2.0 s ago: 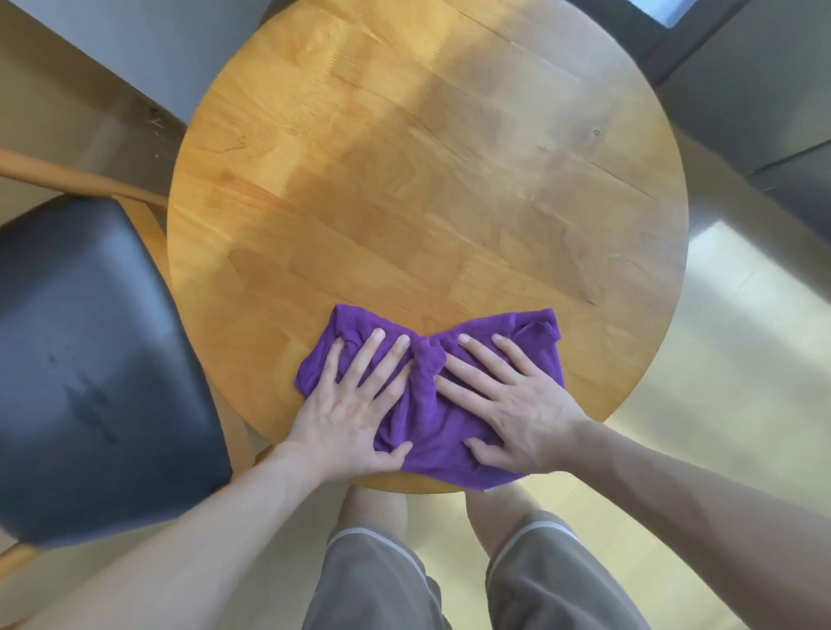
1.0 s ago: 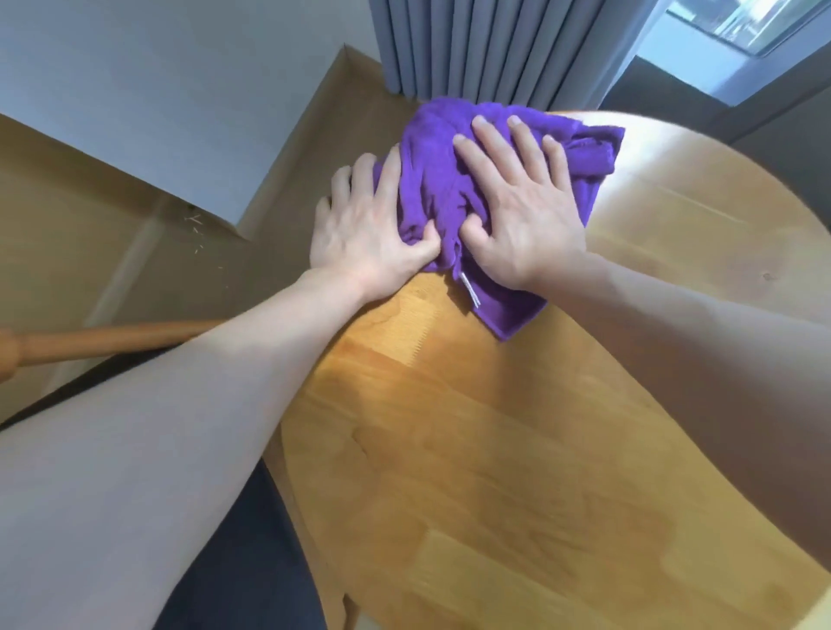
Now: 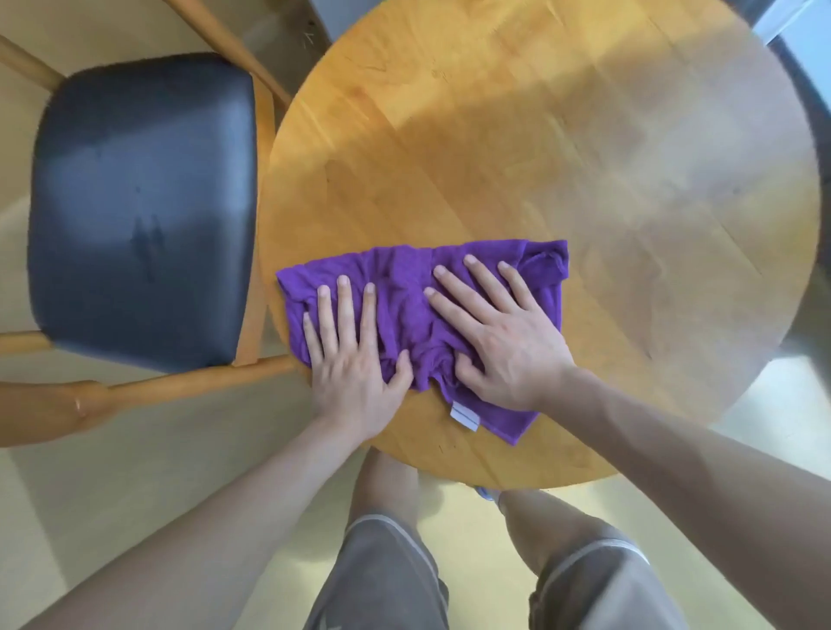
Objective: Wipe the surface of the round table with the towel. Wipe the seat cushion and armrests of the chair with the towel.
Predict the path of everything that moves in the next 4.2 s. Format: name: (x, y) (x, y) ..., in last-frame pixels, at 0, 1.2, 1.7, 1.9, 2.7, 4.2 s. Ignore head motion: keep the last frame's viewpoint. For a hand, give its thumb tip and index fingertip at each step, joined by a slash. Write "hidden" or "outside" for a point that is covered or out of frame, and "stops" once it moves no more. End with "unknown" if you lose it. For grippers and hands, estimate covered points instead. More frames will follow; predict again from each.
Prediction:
purple towel: (426, 322) (685, 163) (549, 14) (435, 41) (393, 298) (108, 255)
left hand: (401, 353)/(366, 287) (657, 192)/(648, 120) (516, 27)/outside (399, 56)/(372, 2) (373, 329)/(333, 281) (59, 274)/(52, 232)
right hand: (459, 351)/(436, 288) (715, 183)/(719, 107) (569, 34)/outside (452, 51)/outside (424, 313)/(411, 246) (138, 265)/(139, 226)

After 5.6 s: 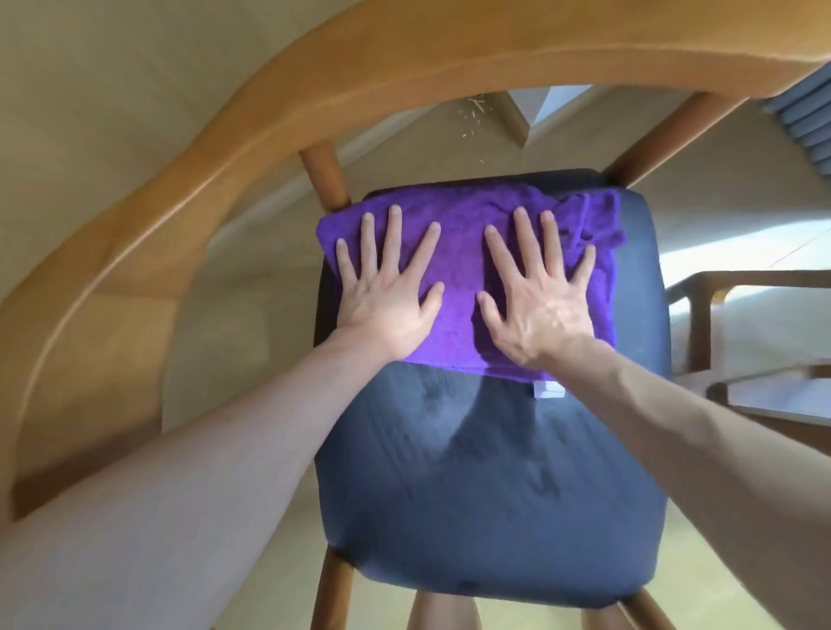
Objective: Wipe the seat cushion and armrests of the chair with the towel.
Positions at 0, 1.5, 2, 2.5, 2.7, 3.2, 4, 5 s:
purple towel: (467, 278) (575, 272) (589, 303) (530, 249) (510, 249) (426, 281) (545, 352) (587, 334)
left hand: (437, 281)/(429, 220) (563, 225)/(564, 172) (586, 274)/(584, 225) (409, 194)/(426, 148) (398, 225)/(444, 164) (291, 315)/(306, 263) (461, 284)/(470, 295) (456, 325)/(452, 235)
right hand: (482, 294)/(495, 228) (645, 269)/(645, 199) (658, 357)/(656, 291) (585, 212)/(576, 164) (550, 211)/(552, 173) (414, 248)/(395, 198) (601, 371)/(612, 357) (540, 291)/(522, 239)

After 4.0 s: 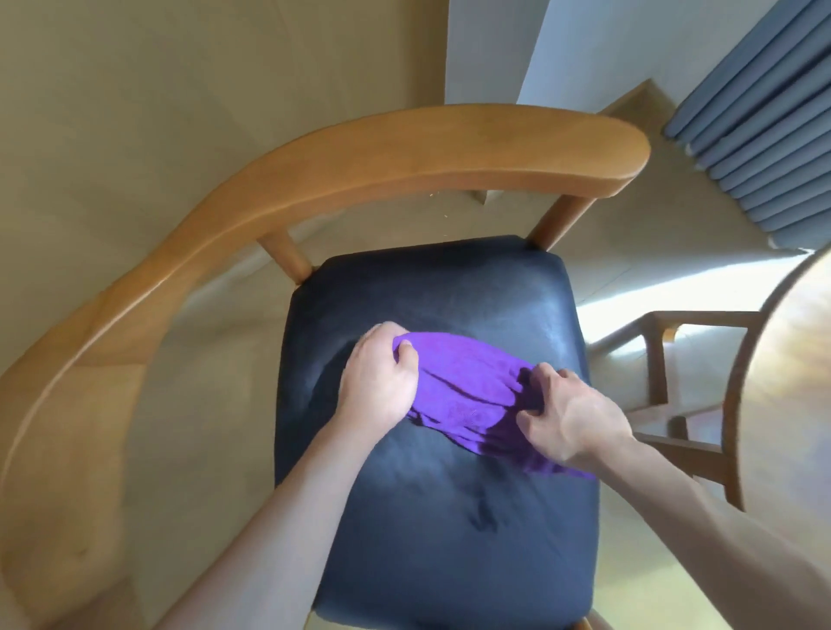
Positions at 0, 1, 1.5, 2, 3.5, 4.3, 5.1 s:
purple towel: (474, 396) (519, 378) (585, 405) (584, 392) (543, 387) (548, 388) (559, 389)
left hand: (397, 339)/(407, 348) (403, 373)/(398, 294) (454, 399)/(465, 290) (450, 402)/(465, 293) (427, 417)/(401, 319) stops
right hand: (526, 412)/(538, 398) (476, 341)/(460, 296) (608, 325)/(603, 294) (538, 450)/(518, 429) (445, 386)/(463, 322) (426, 369)/(438, 357) (472, 409)/(477, 403)

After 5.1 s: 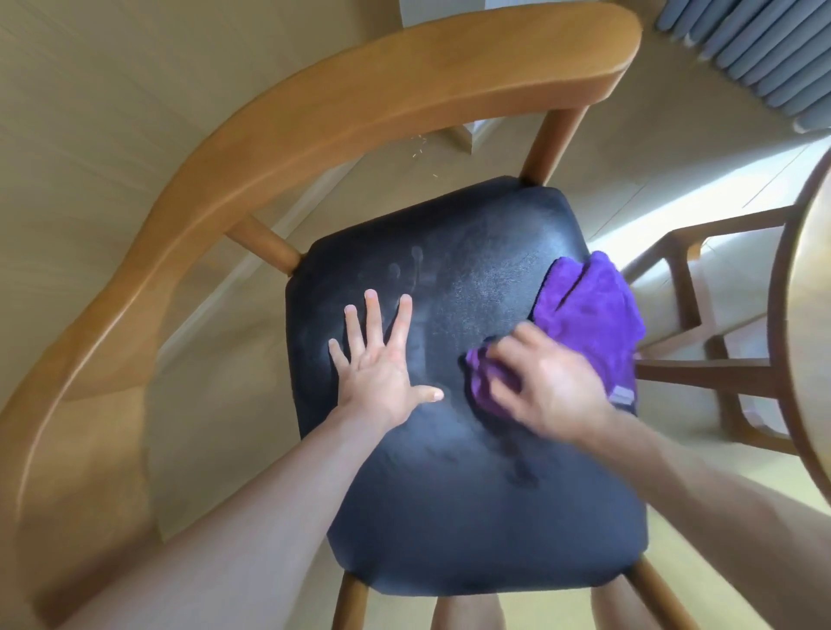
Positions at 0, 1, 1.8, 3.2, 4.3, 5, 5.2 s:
purple towel: (578, 331) (657, 413) (572, 288) (648, 463) (669, 519) (642, 517) (574, 501)
left hand: (443, 388)/(398, 292) (501, 434)/(507, 327) (498, 440)/(474, 347) (542, 545)/(526, 445) (538, 547)/(523, 446) (489, 543)/(468, 443) (485, 561)/(444, 446)
right hand: (488, 370)/(494, 362) (613, 292)/(619, 280) (532, 259)/(537, 257) (651, 452)/(650, 449) (628, 484)/(625, 462) (610, 469)/(607, 442) (551, 506)/(538, 481)

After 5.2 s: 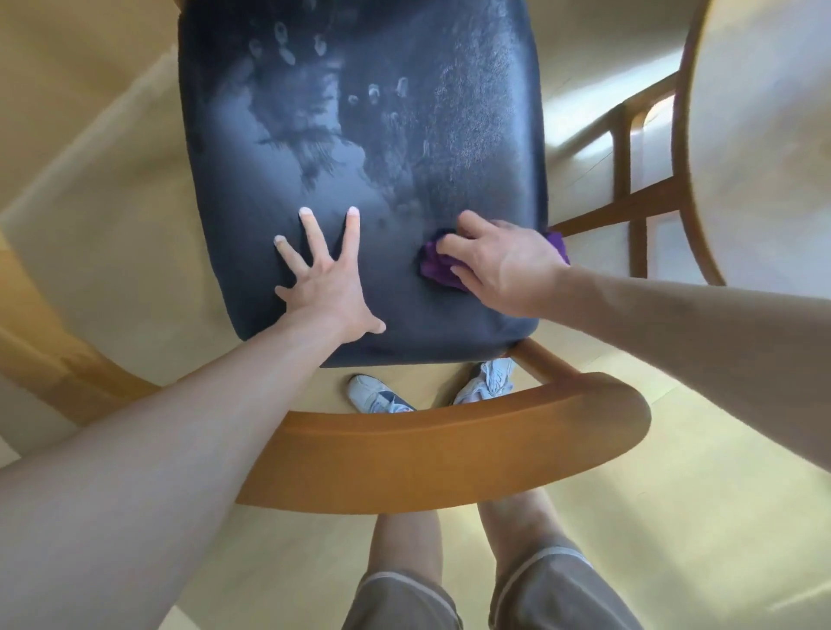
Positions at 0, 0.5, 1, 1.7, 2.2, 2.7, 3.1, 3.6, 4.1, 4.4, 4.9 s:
purple towel: (474, 262) (506, 233) (490, 250) (514, 179) (509, 191) (487, 178) (470, 141) (452, 142) (438, 122) (431, 86) (425, 80)
left hand: (385, 329)/(352, 208) (385, 330)/(354, 209) (382, 329)/(351, 208) (384, 321)/(349, 201) (385, 326)/(344, 200) (381, 324)/(344, 202) (319, 248)/(245, 159) (323, 214)/(246, 111) stops
right hand: (451, 263)/(443, 249) (446, 145)/(442, 135) (430, 191)/(417, 195) (441, 43)/(438, 20) (418, 249)/(407, 246) (380, 120)/(378, 84) (370, 74)/(355, 39) (352, 189)/(318, 178) (327, 163)/(295, 146) outside outside

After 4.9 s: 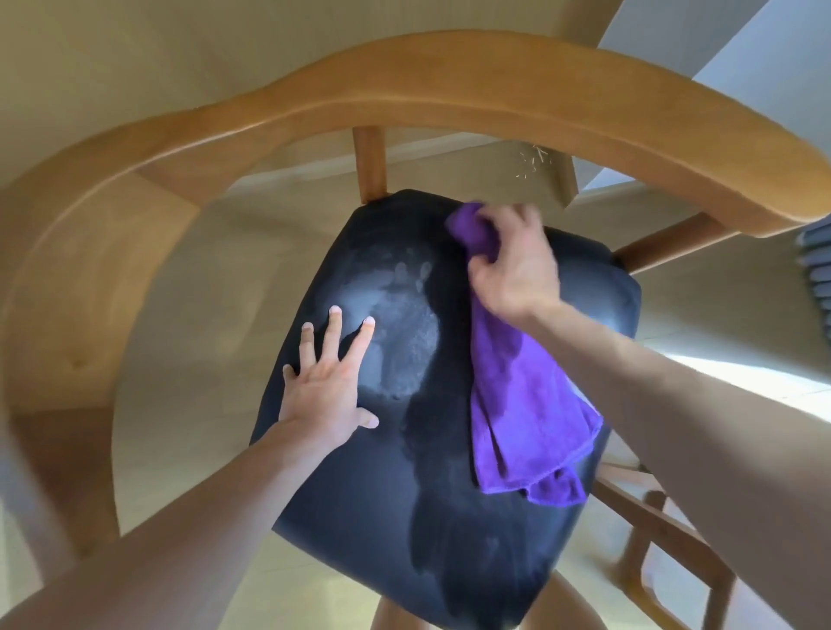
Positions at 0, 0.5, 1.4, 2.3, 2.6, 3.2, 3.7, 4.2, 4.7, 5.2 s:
purple towel: (519, 377) (498, 396) (469, 373) (444, 339) (427, 336) (426, 351) (437, 326) (434, 328) (399, 344) (364, 375)
left hand: (372, 417)/(364, 312) (377, 419)/(360, 312) (338, 434)/(312, 329) (337, 432)/(302, 329) (338, 431)/(298, 328) (338, 431)/(298, 329) (338, 431)/(300, 330) (318, 413)/(313, 364) (229, 586)/(232, 567) (165, 597)/(168, 621)
right hand: (483, 259)/(477, 219) (432, 298)/(404, 276) (369, 386)/(343, 359) (384, 237)/(392, 193) (345, 348)/(306, 327) (338, 290)/(308, 288) (365, 236)/(364, 222) (391, 286)/(360, 259) (344, 381)/(300, 363) (321, 468)/(298, 479)

